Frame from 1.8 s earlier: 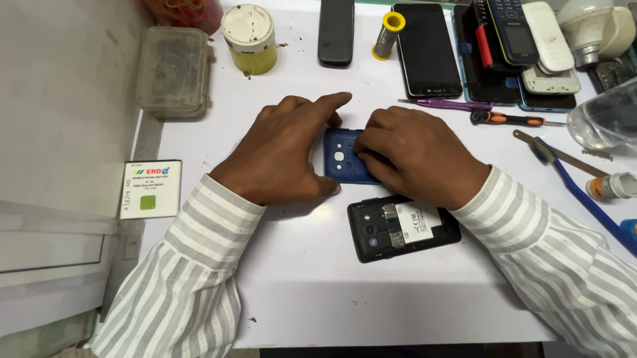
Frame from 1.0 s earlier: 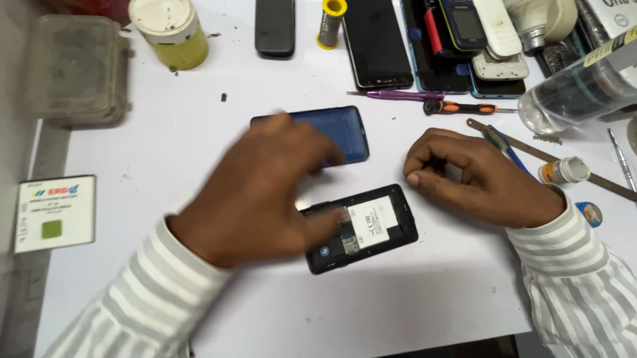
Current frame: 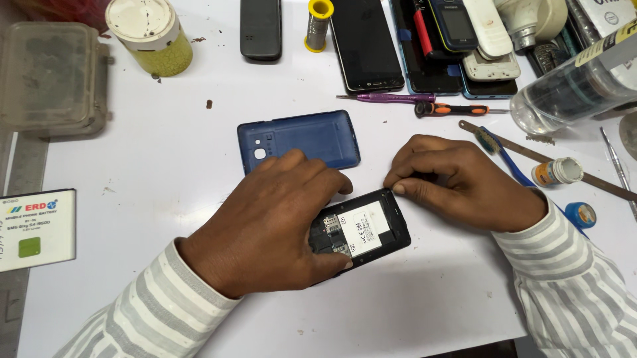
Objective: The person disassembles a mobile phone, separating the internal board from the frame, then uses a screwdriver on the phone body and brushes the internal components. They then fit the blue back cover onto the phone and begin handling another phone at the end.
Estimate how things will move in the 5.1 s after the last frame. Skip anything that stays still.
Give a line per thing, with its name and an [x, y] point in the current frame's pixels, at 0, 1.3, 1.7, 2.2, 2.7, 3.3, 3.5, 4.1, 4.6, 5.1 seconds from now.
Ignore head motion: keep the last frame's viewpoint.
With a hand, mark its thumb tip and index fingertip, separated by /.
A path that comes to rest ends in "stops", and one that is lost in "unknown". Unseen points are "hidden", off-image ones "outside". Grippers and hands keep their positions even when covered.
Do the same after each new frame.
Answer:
black phone with open back: [350, 234] [347, 232] [339, 229] stops
purple screwdriver: [386, 98] [396, 106] [478, 83] [437, 157] [427, 159] [428, 153] [428, 151] [425, 136] [434, 154] [432, 155]
left hand: [342, 272]/[338, 200] [343, 232]/[339, 168] [344, 262]/[359, 193] [342, 263]/[346, 194] stops
right hand: [397, 193]/[390, 188] [414, 105]/[411, 97] [480, 81]/[494, 76] [438, 150]/[439, 137] [425, 158]/[427, 140] [417, 149]/[435, 142] [415, 143]/[438, 140] [420, 120]/[434, 119] [427, 137]/[442, 139] [420, 144]/[435, 139]

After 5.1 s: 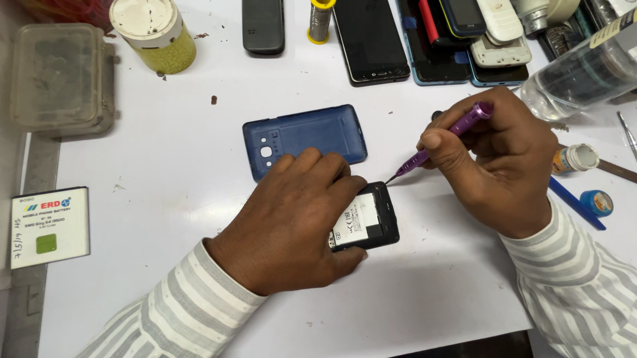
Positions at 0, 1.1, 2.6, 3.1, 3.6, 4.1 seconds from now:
purple screwdriver: [439, 144] [416, 164] hidden hidden hidden hidden
left hand: [352, 259]/[354, 191] [360, 244]/[348, 201] [352, 251]/[348, 196] [354, 253]/[351, 192] [353, 251]/[348, 194] [319, 187]/[317, 127]
right hand: [427, 135]/[443, 129] [430, 163]/[482, 147] [431, 160]/[416, 145] [431, 168]/[437, 160] [436, 167]/[446, 166] [430, 161]/[431, 159]

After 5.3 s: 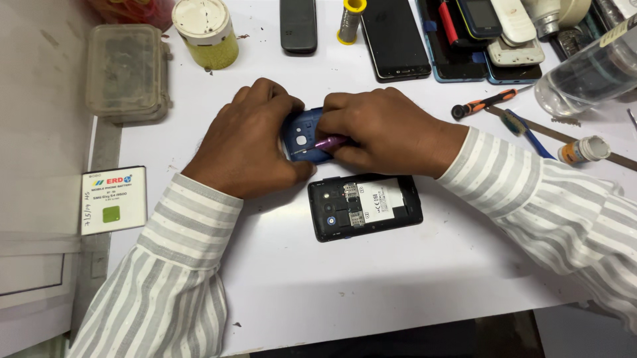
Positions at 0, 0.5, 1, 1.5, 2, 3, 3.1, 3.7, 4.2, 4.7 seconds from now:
blue phone back cover: [323, 133] [334, 120] stops
black phone with open back: [364, 206] [364, 206] [367, 202] [366, 202] [366, 202] [366, 202] [368, 205] [382, 197] stops
purple screwdriver: [333, 143] [465, 180] [457, 235] [457, 253] [472, 257] [499, 193] [501, 182] [487, 220] [476, 221] [456, 219]
left hand: [305, 168]/[295, 114] [321, 154]/[311, 90] [375, 236]/[368, 167] [376, 234]/[365, 180] [375, 236]/[365, 180] [380, 233]/[396, 177] [391, 234]/[408, 195] [390, 226]/[405, 225] stops
right hand: [337, 149]/[327, 138] [446, 190]/[447, 185] [435, 232]/[439, 221] [442, 237]/[431, 218] [442, 236]/[433, 219] [490, 211]/[495, 182] [499, 199]/[499, 174] [491, 239]/[479, 211] [477, 239]/[464, 214] [482, 232]/[460, 214]

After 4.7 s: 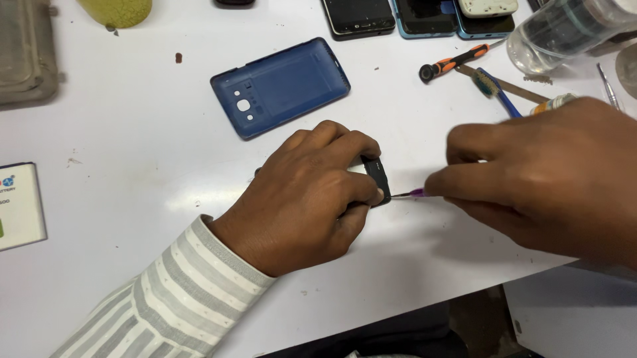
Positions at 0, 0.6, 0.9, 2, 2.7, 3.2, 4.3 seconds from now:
black phone with open back: [348, 173] [357, 189] [345, 184] [323, 185] [323, 185] [323, 185] [370, 139]
purple screwdriver: [426, 192] [396, 190] [396, 188] hidden hidden hidden hidden
left hand: [359, 209]/[372, 206] [361, 205]/[368, 178] [361, 203]/[364, 157] [281, 137]/[294, 100] [284, 141]/[297, 105] [284, 143]/[295, 106] [315, 186]/[342, 141]
right hand: [452, 204]/[430, 186] [465, 170]/[431, 159] [453, 173]/[456, 166] [454, 173]/[465, 170] [432, 180]/[435, 166] [436, 187]/[444, 173] [437, 195]/[432, 187]

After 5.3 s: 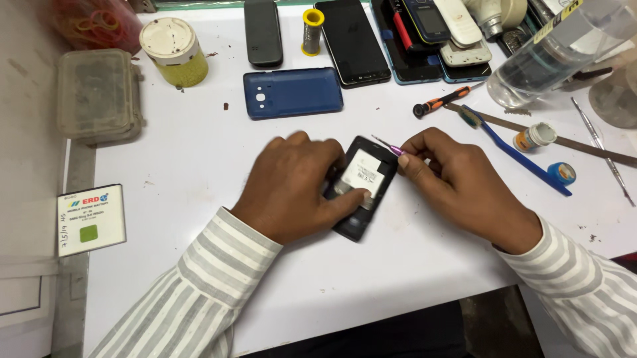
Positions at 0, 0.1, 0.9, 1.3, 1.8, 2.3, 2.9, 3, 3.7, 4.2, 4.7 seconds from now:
black phone with open back: [360, 188] [384, 200] [400, 200] [400, 200] [400, 200] [400, 200] [365, 198] [346, 189] [327, 185] [325, 183] [325, 195]
purple screwdriver: [404, 155] [401, 147] [431, 114] [406, 113] [397, 110] [418, 86] [396, 113] [391, 118] [390, 133] [390, 134] [390, 144]
left hand: [360, 202]/[333, 181] [363, 209]/[349, 193] [266, 133]/[268, 121] [253, 127]/[243, 112] [259, 135]/[246, 128] [312, 167]/[301, 128] [339, 237]/[347, 156] [322, 232]/[329, 158] [297, 226]/[302, 164] [297, 219]/[305, 160] [315, 235]/[320, 166]
right hand: [402, 162]/[405, 156] [398, 154]/[402, 151] [413, 120]/[413, 117] [390, 119]/[391, 109] [391, 114]/[395, 110] [402, 94]/[419, 111] [381, 126]/[389, 130] [378, 133]/[383, 138] [378, 150]/[383, 159] [381, 151]/[383, 163] [381, 162]/[384, 172]

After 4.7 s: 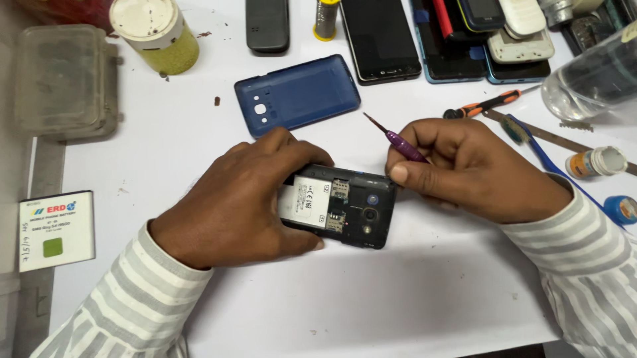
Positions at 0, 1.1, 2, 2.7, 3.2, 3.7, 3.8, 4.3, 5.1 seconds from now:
black phone with open back: [328, 205] [325, 159] [330, 153] [341, 169] [348, 230] [353, 199] [354, 189] [385, 182] [417, 195]
purple screwdriver: [409, 151] [411, 143] [423, 127] [421, 115] [401, 145] [423, 103] [421, 99] [438, 92] [446, 133]
left hand: [313, 247]/[326, 170] [327, 206]/[293, 138] [339, 199]/[293, 138] [347, 171]/[320, 136] [348, 178]/[353, 167] [340, 186]/[336, 128] [344, 198]/[335, 124] [359, 230]/[341, 156] [370, 228]/[355, 182]
right hand: [397, 172]/[399, 181] [401, 160]/[398, 169] [398, 152]/[403, 149] [407, 140]/[403, 133] [390, 170]/[381, 161] [420, 120]/[414, 104] [421, 113]/[417, 98] [439, 109]/[447, 84] [434, 138]/[429, 130]

